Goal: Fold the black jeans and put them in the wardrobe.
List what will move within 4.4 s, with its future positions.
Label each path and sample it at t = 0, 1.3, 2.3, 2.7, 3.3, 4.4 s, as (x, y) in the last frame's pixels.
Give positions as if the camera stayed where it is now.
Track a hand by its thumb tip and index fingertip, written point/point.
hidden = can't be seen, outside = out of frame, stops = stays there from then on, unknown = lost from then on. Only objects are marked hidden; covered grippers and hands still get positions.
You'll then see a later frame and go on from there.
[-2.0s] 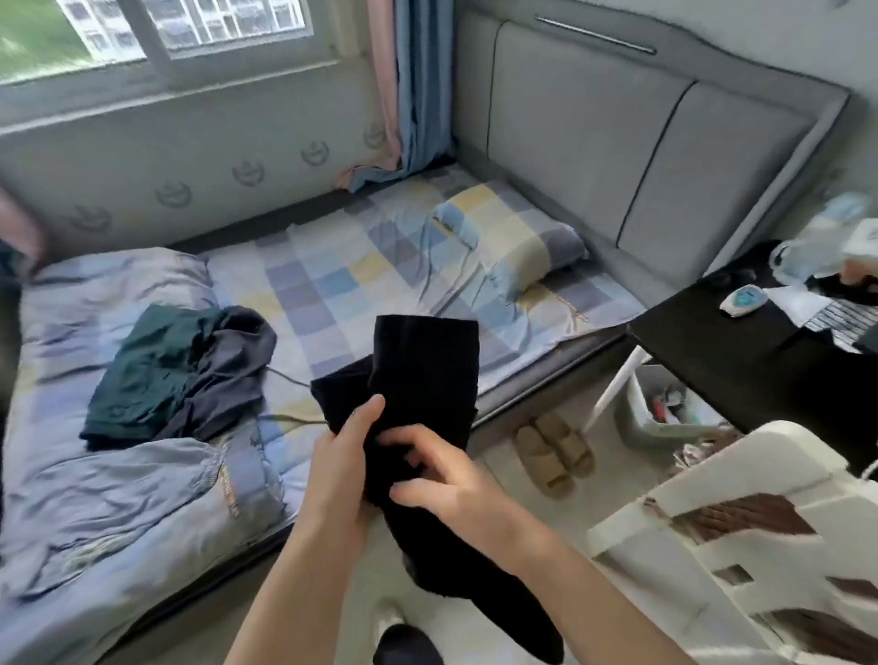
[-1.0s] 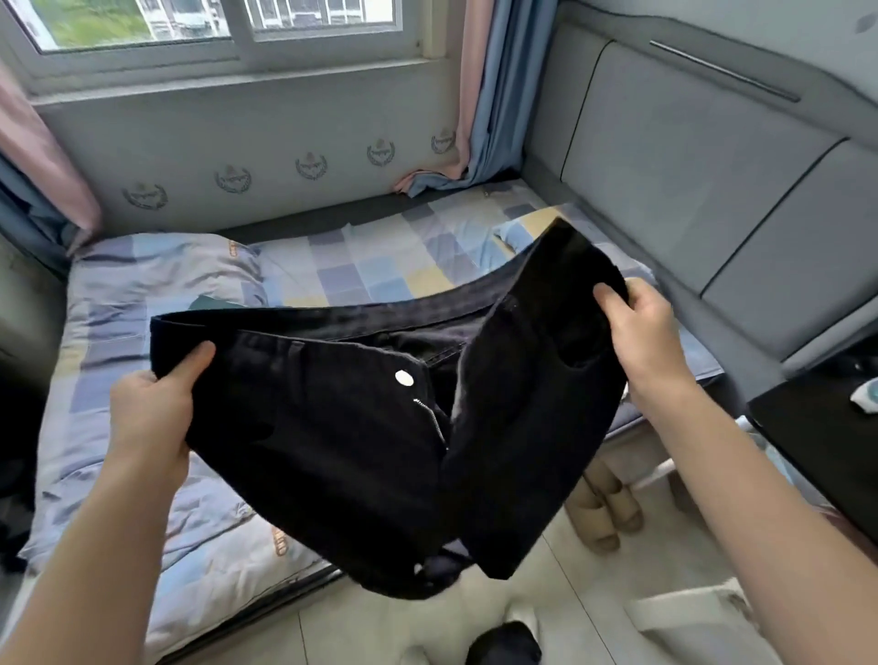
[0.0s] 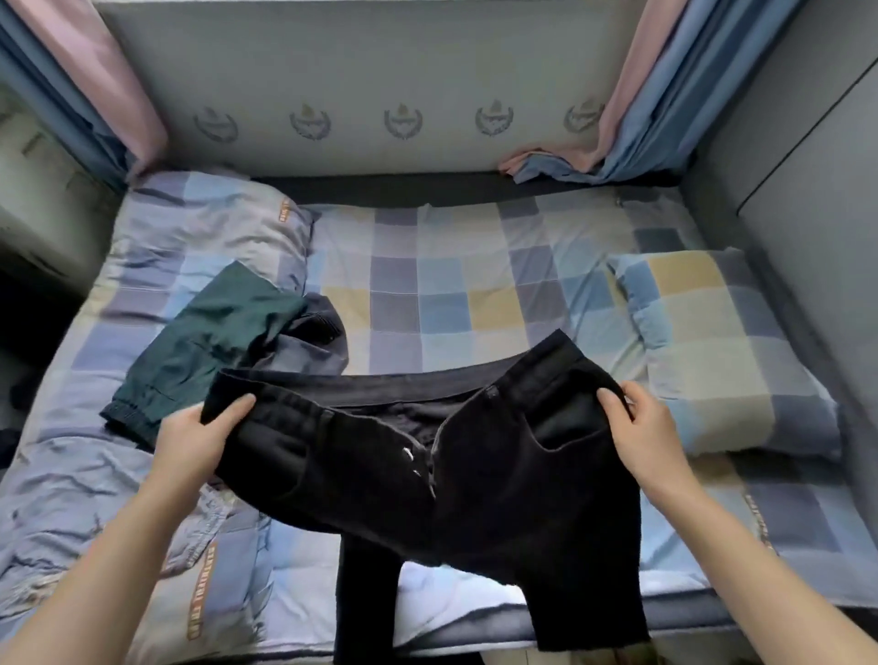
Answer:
black jeans: (446, 494) (419, 372) (394, 386) (385, 385) (382, 400) (408, 383)
left hand: (249, 395)/(246, 414) (339, 476)/(326, 474) (329, 520)/(324, 522) (292, 556)/(281, 543) (224, 636)/(234, 588) (457, 565)/(449, 557)
right hand: (603, 389)/(610, 414) (525, 457)/(531, 452) (357, 517)/(359, 522) (351, 555)/(352, 560) (333, 639)/(337, 634) (527, 545)/(551, 538)

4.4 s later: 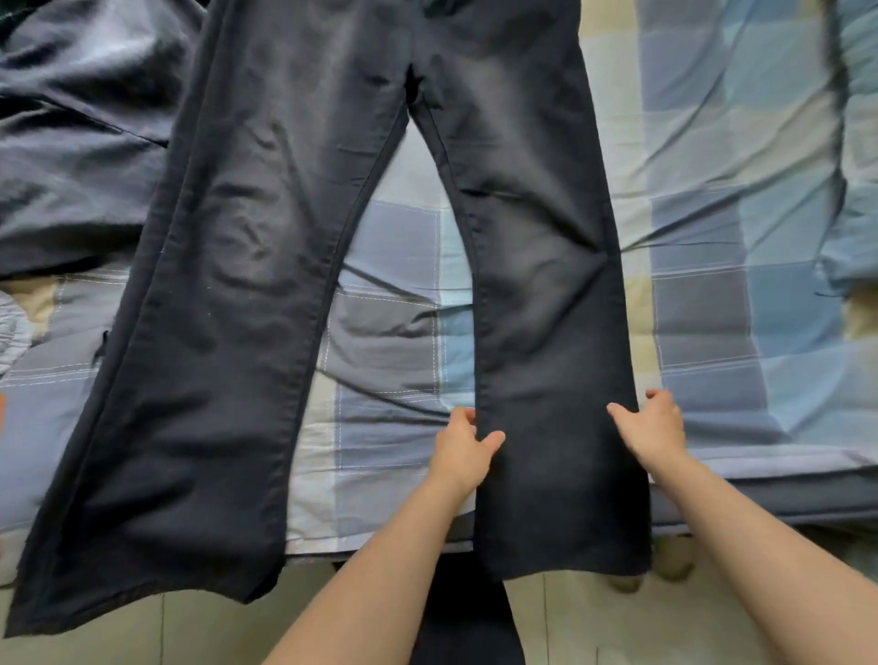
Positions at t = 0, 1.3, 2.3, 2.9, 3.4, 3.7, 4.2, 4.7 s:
black jeans: (418, 103) (332, 212) (262, 292) (252, 332) (247, 333) (221, 338) (337, 415) (393, 382)
left hand: (500, 435)/(482, 420) (240, 393)/(250, 389) (102, 489)/(89, 509) (56, 594)/(19, 626) (61, 593)/(31, 622) (56, 635)/(50, 646) outside outside
right hand: (613, 408)/(651, 398) (271, 554)/(283, 542) (286, 534)/(295, 533) (275, 567)/(290, 533) (243, 586)/(247, 566) (271, 593)/(272, 571) outside outside

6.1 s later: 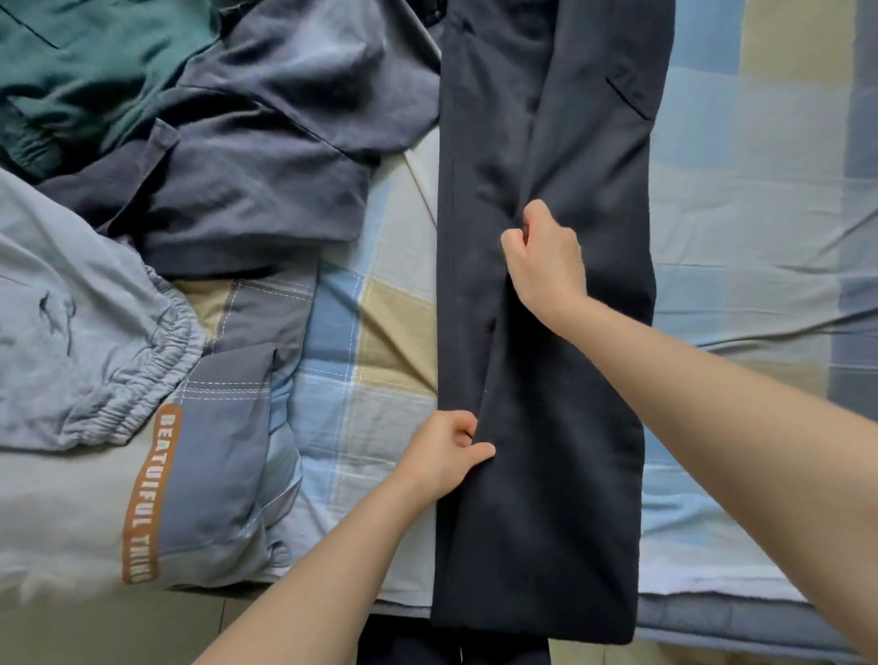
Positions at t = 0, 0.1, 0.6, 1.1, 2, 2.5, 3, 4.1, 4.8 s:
black jeans: (549, 350) (546, 361) (533, 289) (539, 211) (537, 196) (528, 202) (529, 206) (538, 237) (547, 299)
left hand: (489, 447)/(464, 453) (474, 453)/(463, 459) (455, 306)/(450, 308) (476, 97)/(477, 121) (449, 118)/(440, 146) (452, 123)/(450, 135) (465, 79)/(452, 97) (446, 205)/(429, 231) (455, 423)/(465, 442)
right hand: (526, 234)/(531, 240) (487, 235)/(497, 239) (453, 152)/(479, 170) (461, 26)/outside outside (612, 148)/(597, 185) (642, 40)/(621, 79) (668, 189)/(668, 201) (620, 378)/(618, 379)

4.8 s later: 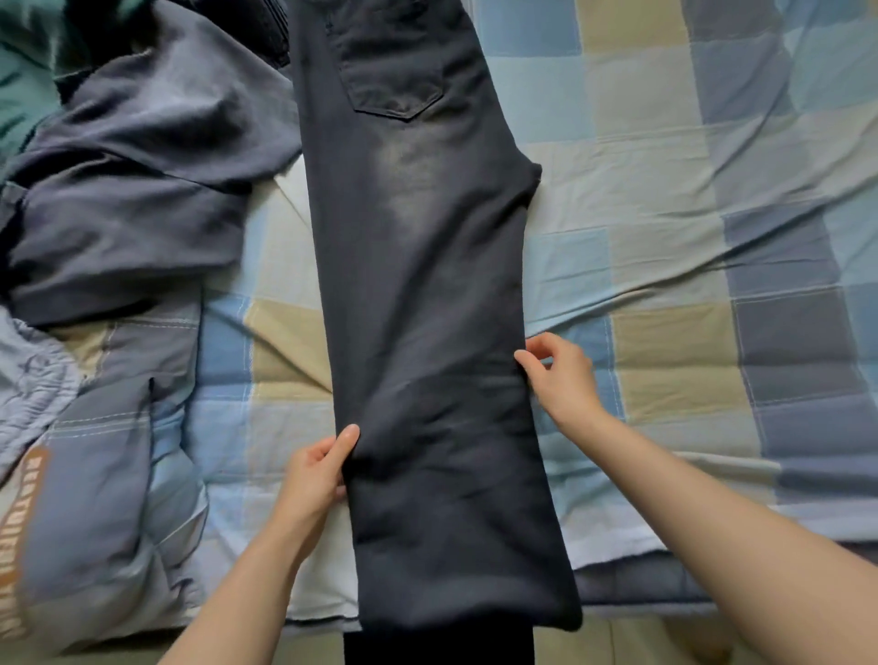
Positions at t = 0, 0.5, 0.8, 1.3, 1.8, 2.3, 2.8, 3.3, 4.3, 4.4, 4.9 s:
black jeans: (428, 288) (427, 307) (434, 336) (427, 363) (427, 365) (429, 381) (435, 412) (418, 359) (431, 351) (435, 380) (438, 407)
left hand: (357, 427)/(376, 446) (366, 535)/(373, 552) (399, 628)/(402, 636) (374, 636)/(365, 634) (365, 626)/(367, 631) outside/(355, 643) outside (266, 426)/(297, 416) (367, 604)/(338, 569) outside/(332, 628) outside
right hand: (518, 351)/(519, 353) (529, 475)/(524, 491) (549, 591)/(553, 598) (555, 636)/outside (569, 638)/outside (544, 625)/(549, 604) outside (647, 369)/(632, 369) (553, 549)/(562, 568) (556, 624)/(567, 639) outside/(563, 634)

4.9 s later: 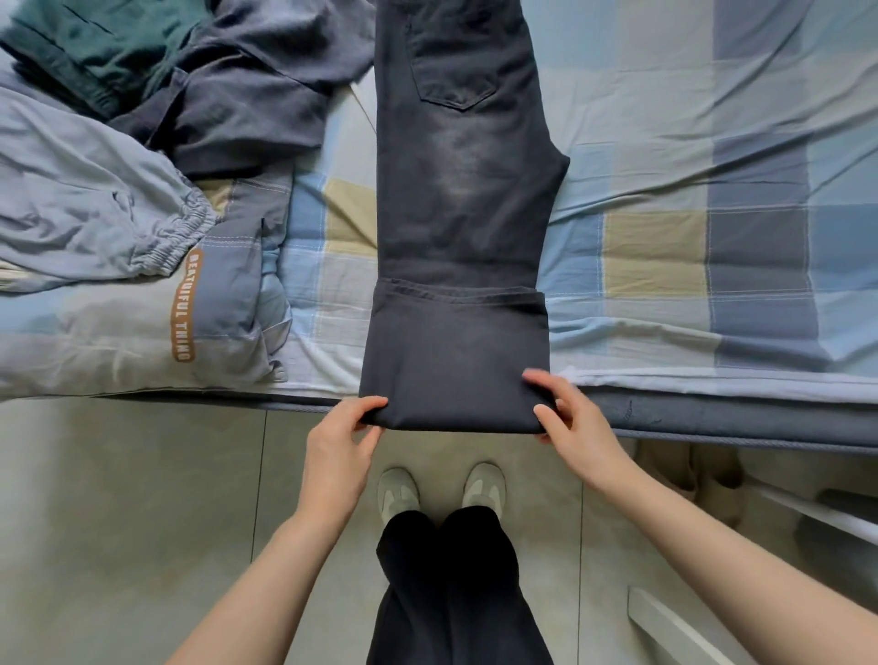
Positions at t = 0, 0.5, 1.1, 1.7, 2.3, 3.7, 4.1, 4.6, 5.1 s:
black jeans: (460, 219) (462, 215) (447, 198) (452, 185) (461, 190) (453, 180) (451, 176) (453, 190) (474, 252)
left hand: (374, 434)/(387, 403) (367, 432)/(370, 414) (360, 400)/(359, 391) (388, 248)/(376, 245) (444, 193)/(444, 152) (443, 198)/(425, 186) (377, 180)/(399, 154) (393, 219)/(428, 217) (417, 226)/(436, 233)
right hand: (538, 411)/(523, 375) (554, 443)/(538, 392) (538, 408)/(529, 402) (513, 239)/(526, 249) (570, 222)/(581, 224) (519, 188)/(514, 222) (538, 183)/(525, 167) (510, 208)/(476, 217) (508, 221)/(502, 239)

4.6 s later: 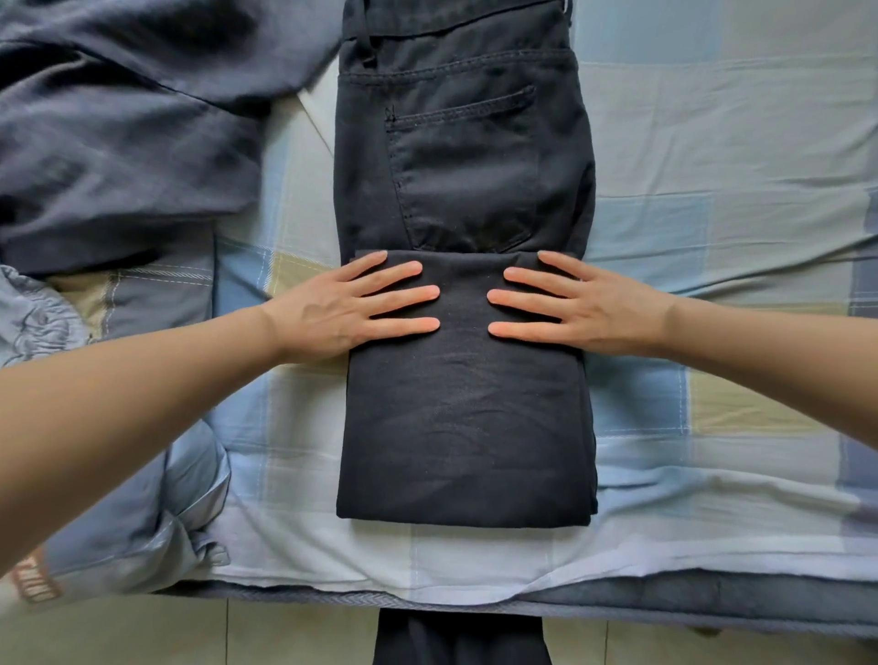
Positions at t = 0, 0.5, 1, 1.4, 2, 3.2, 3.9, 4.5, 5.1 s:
black jeans: (466, 267) (509, 419) (474, 298) (476, 320) (519, 491) hidden hidden hidden hidden
left hand: (375, 320)/(429, 313) (415, 389)/(447, 401) (379, 420)/(376, 394) (384, 384)/(358, 361) (358, 517)/(294, 455) unknown
right hand: (556, 306)/(501, 312) (569, 378)/(554, 395) (587, 381)/(575, 352) (567, 339)/(603, 302) (769, 492)/(752, 453) unknown

